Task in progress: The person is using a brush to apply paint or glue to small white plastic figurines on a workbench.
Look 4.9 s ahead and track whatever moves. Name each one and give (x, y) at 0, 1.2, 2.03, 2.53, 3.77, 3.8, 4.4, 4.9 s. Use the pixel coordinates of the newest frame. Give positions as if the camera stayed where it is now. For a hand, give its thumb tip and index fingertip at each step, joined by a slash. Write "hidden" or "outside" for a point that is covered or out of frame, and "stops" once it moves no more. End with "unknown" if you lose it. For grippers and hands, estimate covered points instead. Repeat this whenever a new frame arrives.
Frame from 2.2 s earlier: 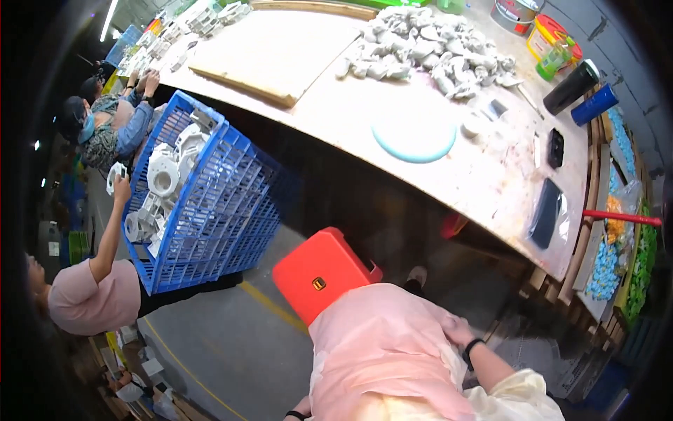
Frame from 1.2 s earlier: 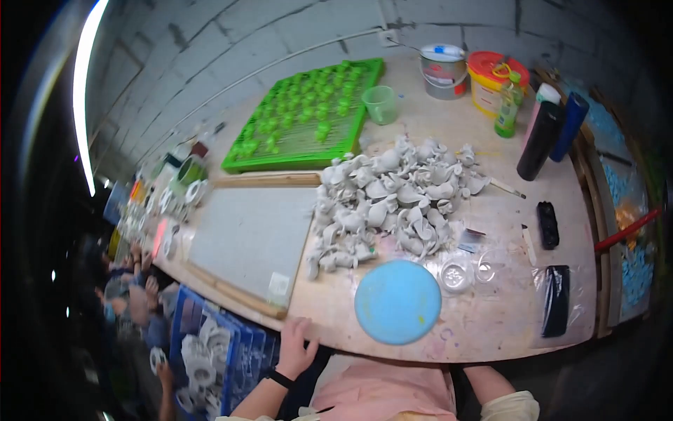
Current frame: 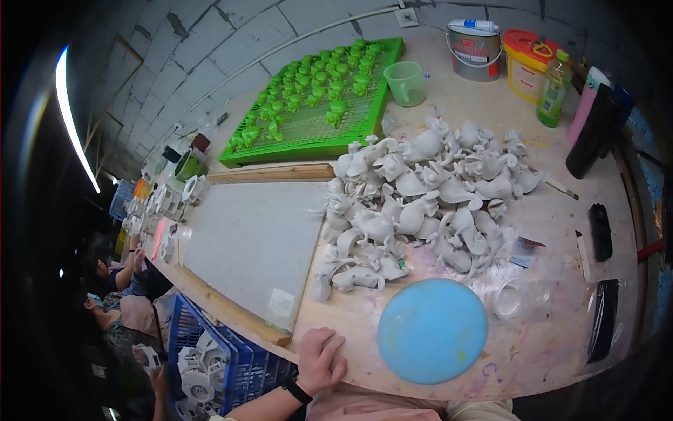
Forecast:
craft knife with white wrapped handle: (559, 186) (559, 186) (559, 186) (559, 182) (552, 386) (554, 386) (559, 382) (483, 420)
clear plastic cup: (513, 301) (513, 301) (513, 301) (513, 301) (507, 296) (508, 293) (498, 293) (408, 368)
small cup of white paste: (509, 303) (509, 303) (509, 303) (509, 303) (505, 298) (506, 295) (496, 294) (407, 368)
left hand: (343, 359)/(341, 338) (311, 390)/(312, 390) (269, 385)/(271, 386) (239, 350)/(242, 352) (493, 314)/(487, 265) (496, 312)/(489, 260) (503, 307)/(500, 254) (417, 372)/(418, 332)

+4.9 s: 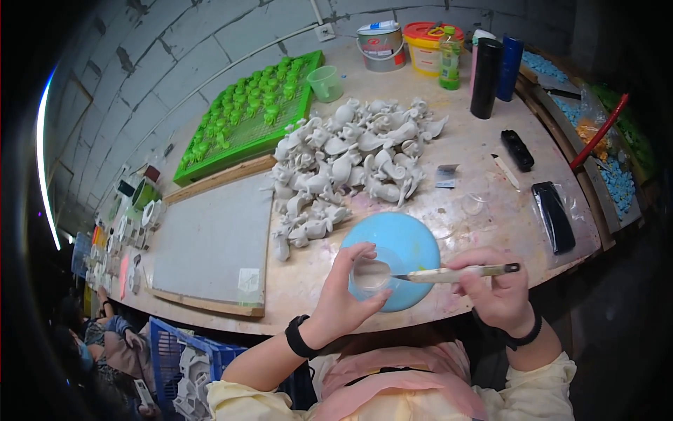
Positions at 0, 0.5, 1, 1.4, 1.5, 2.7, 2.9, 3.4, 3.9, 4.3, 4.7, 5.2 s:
craft knife with white wrapped handle: (454, 274) (393, 281) (392, 268) (399, 258) (401, 256) (437, 232) (434, 252) (427, 277) (426, 294) (447, 283) (402, 299) (397, 295)
clear plastic cup: (371, 275) (361, 289) (365, 286) (361, 284) (361, 282) (336, 265) (330, 267) (337, 282) (343, 287) (352, 292) (362, 299) (374, 301)
small cup of white paste: (371, 278) (360, 291) (361, 289) (360, 287) (359, 285) (336, 271) (330, 272) (338, 287) (342, 292) (352, 294) (362, 301) (370, 303)
left hand: (385, 293)/(370, 246) (378, 298)/(360, 259) (378, 299)/(365, 258) (375, 297)/(361, 254) (375, 296)/(360, 252) (347, 282)/(328, 242) (344, 283)/(324, 243) (350, 299)/(332, 259) (357, 303)/(338, 263) (366, 306)/(350, 265) (375, 311)/(367, 272) (378, 315)/(369, 276)
right hand: (465, 270)/(457, 262) (384, 283)/(384, 276) (391, 266)/(388, 265) (406, 249)/(398, 253) (408, 246)/(400, 250) (454, 218)/(442, 222) (445, 243)/(436, 245) (438, 283)/(432, 269) (446, 315)/(432, 303) (464, 289)/(458, 280) (405, 303)/(402, 294) (399, 293)/(394, 290)

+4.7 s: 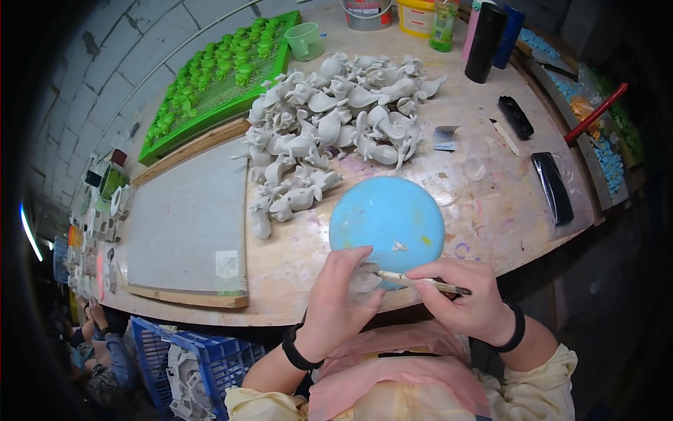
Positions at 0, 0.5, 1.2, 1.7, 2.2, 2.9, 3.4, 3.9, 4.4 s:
craft knife with white wrapped handle: (419, 282) (408, 275) (425, 255) (404, 266) (425, 248) (456, 223) (448, 242) (429, 270) (438, 272)
clear plastic cup: (364, 281) (378, 282) (365, 273) (373, 280) (359, 273) (351, 265) (328, 273) (324, 277) (327, 180)
small cup of white paste: (364, 283) (374, 284) (362, 277) (368, 284) (360, 275) (351, 270) (330, 279) (326, 283) (333, 199)
left hand: (378, 293)/(368, 249) (381, 297)/(372, 254) (375, 287)/(361, 241) (377, 289)/(369, 247) (372, 285)/(359, 241) (364, 280)/(347, 235) (341, 290)/(320, 244) (339, 295)/(316, 248) (344, 202)/(323, 145)
right hand: (419, 285)/(416, 276) (410, 272)/(402, 269) (432, 246)/(419, 249) (408, 258)/(398, 260) (439, 234)/(422, 239) (482, 207)/(461, 210) (461, 233)/(448, 233) (443, 292)/(431, 277) (452, 298)/(441, 283)

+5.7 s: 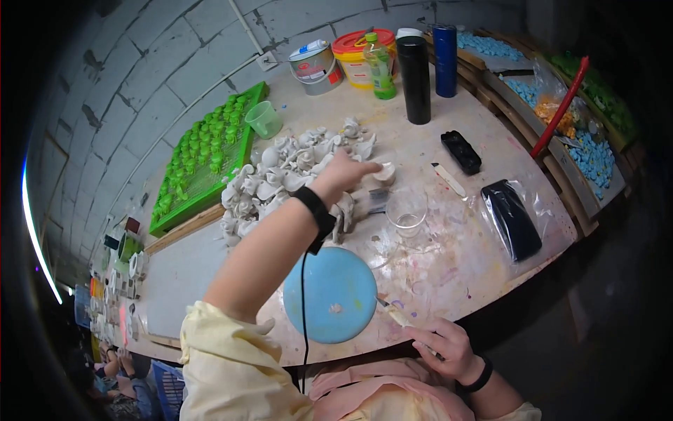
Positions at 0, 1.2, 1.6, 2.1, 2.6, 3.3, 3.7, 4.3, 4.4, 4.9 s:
craft knife with white wrapped handle: (405, 321) (370, 326) (379, 319) (364, 329) (364, 326) (369, 332) (361, 335) (376, 344) (377, 344) (389, 325)
clear plastic cup: (407, 210) (284, 258) (273, 314) (276, 318) (267, 340) (272, 342) (274, 343) (278, 342) (278, 342) (286, 342)
left hand: (381, 172)/(354, 155) (296, 288)/(274, 239) (284, 334)/(260, 295) (291, 336)/(259, 299) (279, 353)/(250, 317) (284, 357)/(256, 322) (288, 358)/(259, 322) (291, 357)/(262, 319) (292, 358)/(262, 319) (300, 358)/(268, 319)
right hand: (417, 344)/(409, 329) (385, 347)/(370, 334) (392, 342)/(381, 329) (379, 341)/(368, 329) (377, 338)/(366, 326) (379, 342)/(371, 330) (381, 354)/(366, 346) (390, 366)/(375, 355) (395, 365)/(380, 355) (399, 326)/(392, 322)

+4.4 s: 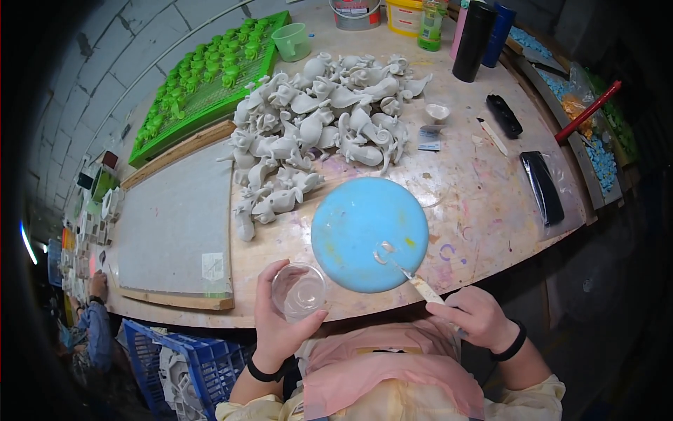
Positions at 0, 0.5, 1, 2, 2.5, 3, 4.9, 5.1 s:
craft knife with white wrapped handle: (428, 293) (445, 270) (454, 288) (398, 266) (426, 257) (426, 259) (469, 264) (460, 262)
clear plastic cup: (300, 292) (310, 291) (326, 294) (352, 286) (330, 280) (330, 280) (449, 134) (439, 116)
left hand: (326, 311)/(288, 260) (336, 311)/(296, 259) (346, 313)/(313, 258) (363, 304)/(351, 248) (343, 299)/(323, 245) (342, 298)/(322, 244) (468, 155)/(446, 110) (472, 148)/(446, 102)
right hand: (443, 317)/(434, 304) (457, 271)/(447, 266) (472, 281)/(457, 279) (415, 255)/(400, 258) (436, 250)/(427, 250) (434, 255)/(427, 253) (478, 261)/(470, 258) (469, 259)/(461, 254)

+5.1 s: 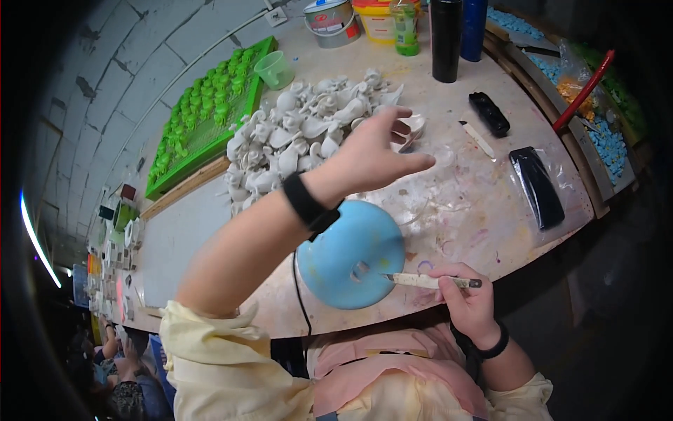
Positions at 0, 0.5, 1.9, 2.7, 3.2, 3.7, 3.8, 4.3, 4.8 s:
craft knife with white wrapped handle: (431, 281) (392, 294) (400, 290) (392, 290) (392, 291) (391, 292) (397, 286) stops
left hand: (431, 164)/(406, 117) (299, 364)/(294, 323) (352, 329)/(324, 291) stops
right hand: (441, 278)/(432, 273) (389, 296)/(383, 285) (397, 297)/(388, 281) (394, 291)/(384, 282) stops

